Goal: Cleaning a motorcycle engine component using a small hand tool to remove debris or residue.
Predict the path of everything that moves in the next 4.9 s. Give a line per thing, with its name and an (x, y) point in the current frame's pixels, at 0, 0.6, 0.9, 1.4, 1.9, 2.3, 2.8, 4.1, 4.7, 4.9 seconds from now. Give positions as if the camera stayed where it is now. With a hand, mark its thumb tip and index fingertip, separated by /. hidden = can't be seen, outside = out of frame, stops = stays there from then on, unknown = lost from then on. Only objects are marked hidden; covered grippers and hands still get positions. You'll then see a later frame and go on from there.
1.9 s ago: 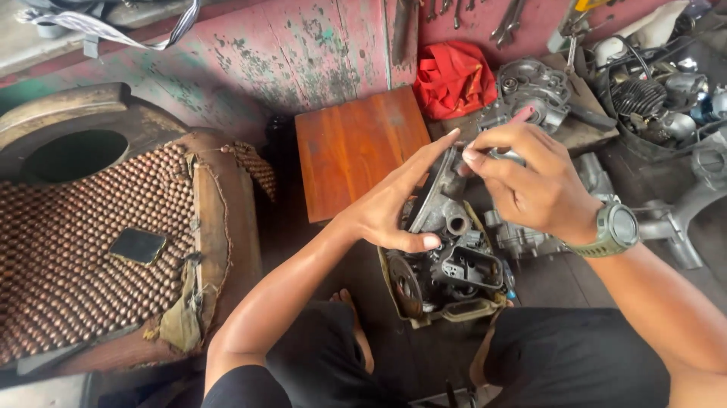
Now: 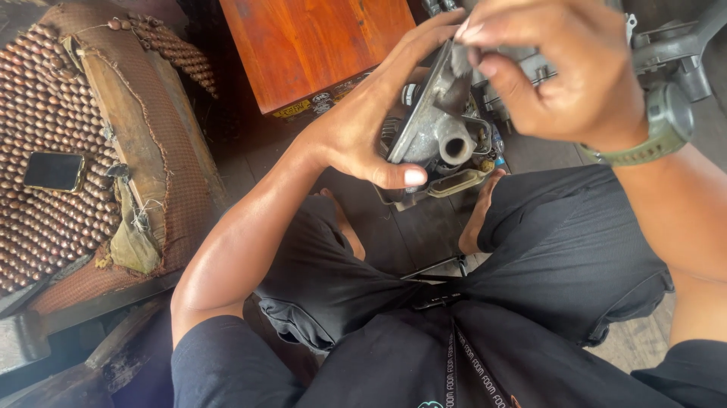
grey metal engine cover: (437, 116) (438, 112) (436, 112) (427, 105) (421, 100) (406, 96) (397, 84) (409, 91) (411, 92) (414, 97)
small red-handled brush: (468, 54) (462, 57) (462, 53) (452, 28) (450, 16) outside outside (480, 5) outside (488, 2)
left hand: (429, 181)/(457, 28) (434, 174)/(445, 27) (434, 173)/(440, 24) (425, 169)/(428, 18) (420, 165)/(420, 4) (407, 160)/outside (398, 154)/outside (409, 160)/outside (410, 163)/outside (412, 164)/outside
right hand: (478, 57)/(473, 41) (474, 57)/(467, 41) (477, 53)/(465, 40) (462, 54)/(452, 41) (458, 25)/(451, 23) (438, 35)/(432, 22) (438, 27)/(429, 26) (453, 51)/(448, 53) (460, 46)/(453, 47) (460, 50)/(450, 53)

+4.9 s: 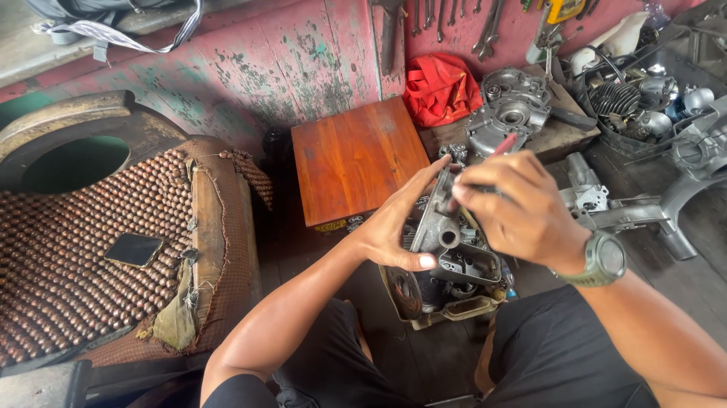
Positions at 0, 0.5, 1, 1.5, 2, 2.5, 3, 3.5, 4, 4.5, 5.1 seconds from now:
small red-handled brush: (484, 170) (488, 164) (490, 160) (488, 165) (488, 170) (483, 174) (493, 162) (485, 168) (484, 176) (500, 166) (497, 157)
left hand: (436, 261)/(445, 158) (429, 272)/(445, 156) (429, 270)/(446, 153) (429, 270)/(446, 153) (430, 276)/(446, 155) (430, 275)/(447, 154) (430, 272)/(445, 153) (430, 272)/(445, 153) (433, 279)/(449, 154) (435, 278)/(452, 157) (439, 268)/(453, 150)
right hand: (468, 193)/(462, 194) (469, 188)/(461, 192) (471, 182)/(463, 186) (468, 191)/(460, 194) (468, 191)/(462, 194) (467, 190)/(458, 191) (470, 185)/(463, 187) (470, 190)/(461, 193) (469, 197)/(464, 197) (481, 190)/(481, 194) (480, 184)/(476, 185)

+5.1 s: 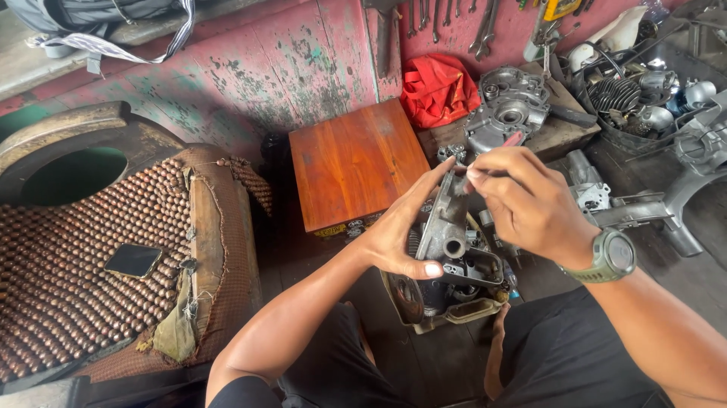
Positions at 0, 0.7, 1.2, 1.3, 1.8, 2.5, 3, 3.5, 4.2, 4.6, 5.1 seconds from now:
grey metal engine cover: (443, 224) (440, 228) (440, 227) (442, 231) (438, 227) (439, 229) (420, 226) (405, 224) (412, 222) (415, 222) (420, 223)
small red-handled brush: (492, 163) (483, 178) (493, 169) (489, 172) (489, 172) (484, 180) (456, 173) (437, 164) (447, 170) (451, 169) (462, 163)
left hand: (436, 278)/(448, 157) (432, 281)/(444, 159) (435, 283)/(447, 160) (433, 284)/(447, 161) (431, 282)/(444, 159) (430, 283)/(443, 159) (419, 272)/(421, 161) (404, 271)/(405, 159) (409, 268)/(412, 160) (404, 274)/(416, 157) (410, 276)/(423, 155)
right hand: (476, 191)/(471, 192) (467, 204)/(461, 205) (471, 192)/(470, 192) (469, 197)/(468, 196) (472, 193)/(468, 194) (470, 200)/(464, 202) (455, 195)/(451, 189) (435, 188)/(430, 182) (437, 192)/(434, 190) (439, 188)/(431, 190) (445, 186)/(441, 189)

